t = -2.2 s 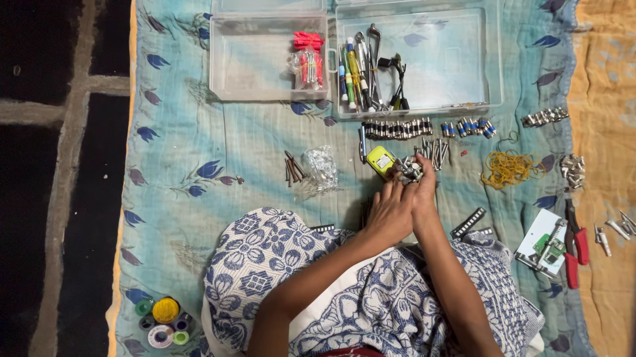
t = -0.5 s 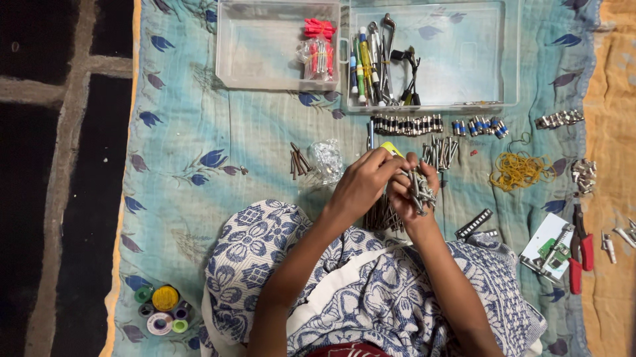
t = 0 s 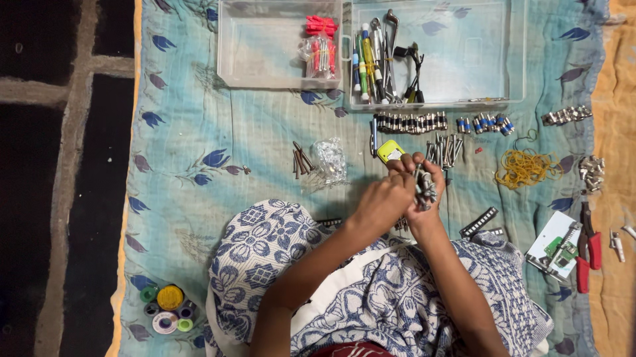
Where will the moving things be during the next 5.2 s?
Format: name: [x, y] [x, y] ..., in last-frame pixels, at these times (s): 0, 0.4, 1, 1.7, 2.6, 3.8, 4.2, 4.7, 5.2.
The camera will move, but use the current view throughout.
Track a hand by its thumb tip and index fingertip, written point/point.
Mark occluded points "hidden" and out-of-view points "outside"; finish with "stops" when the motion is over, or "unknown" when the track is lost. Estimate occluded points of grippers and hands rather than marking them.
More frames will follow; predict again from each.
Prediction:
bunch of silver bolts: [424, 188] [431, 178] [494, 168] [499, 166] [453, 159] [454, 167] [459, 166] [463, 159] [480, 174]
left hand: [395, 188]/[402, 180] [416, 177]/[414, 166] [442, 149]/[446, 134] [390, 185]/[396, 185] [454, 179]/[453, 168] [449, 182]/[458, 167] [448, 190]/[458, 177] [455, 188]/[477, 175] [486, 207]/[478, 168]
right hand: [428, 161]/[419, 164] [441, 161]/[433, 159] [516, 154]/[513, 143] [522, 153]/[519, 152] [466, 148]/[461, 145] [458, 144]/[450, 143] [466, 144]/[457, 145] [473, 143]/[466, 144] [493, 149]/[490, 145]

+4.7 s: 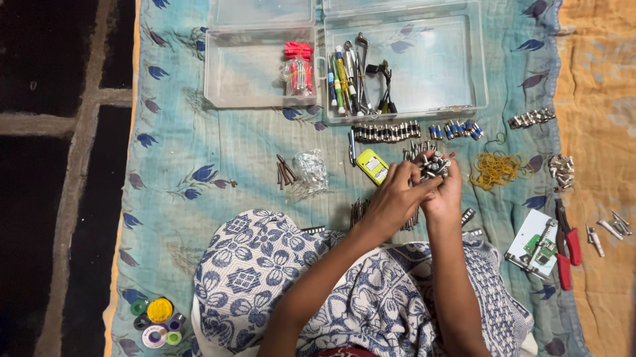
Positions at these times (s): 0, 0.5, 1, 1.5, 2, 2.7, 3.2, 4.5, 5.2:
bunch of silver bolts: [434, 168] [446, 178] [426, 183] [423, 183] [419, 186] [421, 172] [423, 173] [408, 161] [409, 165]
left hand: [424, 192]/[441, 179] [450, 206]/[438, 171] [413, 172]/[416, 167] [377, 159]/[410, 161] [392, 164]/[411, 159] [397, 150]/[421, 151] [411, 154]/[421, 153] [394, 152]/[407, 157] [407, 150]/[418, 159]
right hand: [445, 154]/[439, 155] [459, 157]/[456, 154] [440, 163]/[448, 148] [429, 169]/[446, 156] [403, 175]/[431, 163] [419, 164]/[447, 142] [404, 165]/[413, 154] [419, 184]/[428, 178] [428, 183]/[426, 180]

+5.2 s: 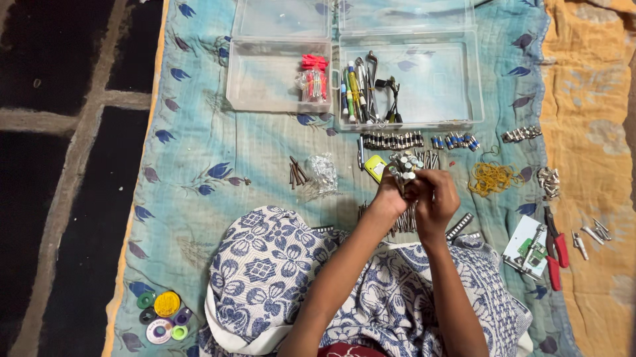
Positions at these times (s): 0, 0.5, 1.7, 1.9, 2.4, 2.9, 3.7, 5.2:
bunch of silver bolts: [402, 169] [401, 172] [413, 185] [414, 183] [415, 177] [411, 174] [410, 171] [363, 165]
left hand: [397, 159]/[408, 167] [396, 160]/[403, 169] [406, 171]/[419, 181] [405, 169]/[417, 183] [404, 164]/[415, 178] [404, 166]/[415, 177] [396, 160]/[408, 164] [357, 156]/[370, 164]
right hand: [422, 179]/[421, 174] [431, 186]/[433, 184] [431, 174]/[434, 168] [428, 181]/[433, 177] [428, 177]/[432, 175] [426, 176]/[428, 173] [414, 190]/[413, 183] [431, 201]/[458, 163]

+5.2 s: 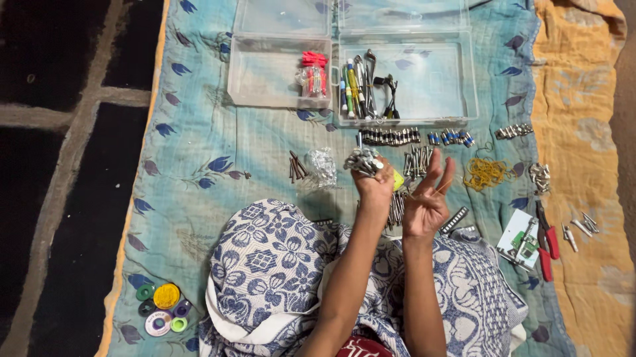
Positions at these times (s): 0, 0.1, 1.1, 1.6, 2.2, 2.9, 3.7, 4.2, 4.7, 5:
bunch of silver bolts: [364, 163] [371, 166] [385, 183] [388, 202] [379, 198] [370, 184] [391, 170] [387, 149] [342, 169] [360, 175]
left hand: [358, 154]/[371, 161] [363, 158]/[378, 165] [374, 165]/[380, 175] [378, 180]/[378, 190] [368, 179]/[375, 187] [362, 183]/[373, 189] [379, 168]/[388, 172] [382, 150]/[389, 155] [345, 162]/[352, 169] [356, 167]/[368, 175]
right hand: [432, 195]/[458, 159] [433, 185]/[450, 155] [374, 183]/[379, 167] [379, 189]/[381, 191] [389, 187]/[379, 184] [380, 204]/[380, 193] [388, 189]/[400, 183] [393, 238]/[400, 225] [409, 203]/[417, 170] [400, 180]/[408, 158]

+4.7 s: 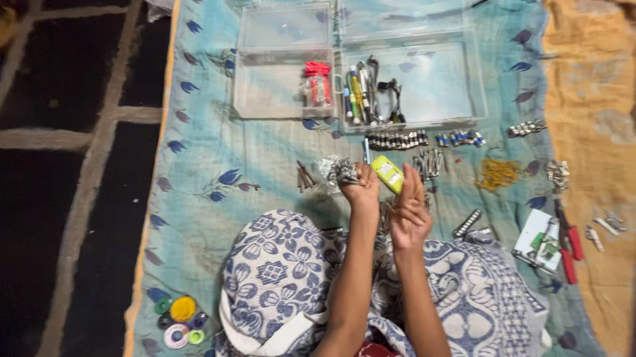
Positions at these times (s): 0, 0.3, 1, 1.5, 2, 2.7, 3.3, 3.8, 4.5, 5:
bunch of silver bolts: [343, 173] [361, 178] [387, 180] [399, 179] [400, 190] [401, 191] [400, 208] [395, 190] [400, 182] [411, 187]
yellow rubber band: hidden [416, 194] [412, 189] [397, 179] [399, 182] [396, 195] [394, 205] hidden hidden hidden
left hand: [346, 165]/[353, 172] [356, 170]/[369, 178] [372, 175]/[376, 181] [383, 170]/[385, 181] [391, 173]/[394, 186] [388, 177]/[393, 192] [384, 188]/[386, 197] [379, 179]/[388, 184] [389, 173]/[380, 159] [385, 167]/[403, 176]
right hand: [410, 205]/[417, 170] [400, 182]/[407, 159] [394, 191]/[413, 162] [394, 186]/[396, 173] [406, 179]/[406, 177] [396, 184]/[415, 169] [393, 193]/[394, 201] [423, 175]/[418, 174] [407, 170]/[413, 159] [409, 185]/[414, 174]

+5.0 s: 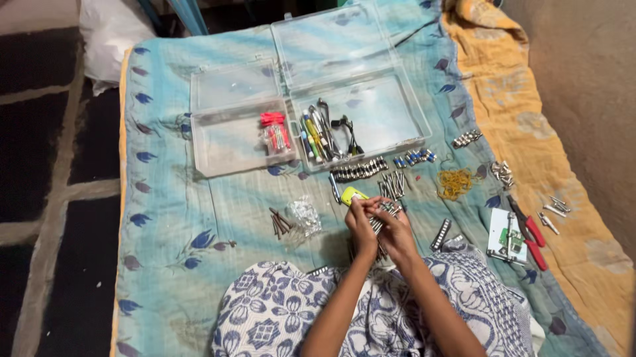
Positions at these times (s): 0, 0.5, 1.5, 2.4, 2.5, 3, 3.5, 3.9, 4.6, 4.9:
bunch of silver bolts: [383, 214] [416, 200] [444, 200] [422, 198] [401, 192] [304, 165] [261, 155] [260, 157] [256, 149] [256, 149]
left hand: [354, 201]/[373, 205] [413, 221]/[402, 208] [452, 220]/[434, 200] [435, 205]/[434, 190] [409, 200]/[409, 188] [304, 176]/[302, 168] [270, 162]/[261, 161] [263, 160]/[258, 160] [364, 188]/[364, 187] [364, 179]/[364, 177]
right hand: [380, 213]/[382, 201] [423, 201]/[428, 183] [452, 191]/[441, 185] [430, 198]/[415, 192] [407, 197]/[396, 194] [310, 167]/[305, 147] [282, 152]/[267, 147] [300, 159]/[282, 147] [410, 182]/[412, 176] [378, 191]/[402, 183]

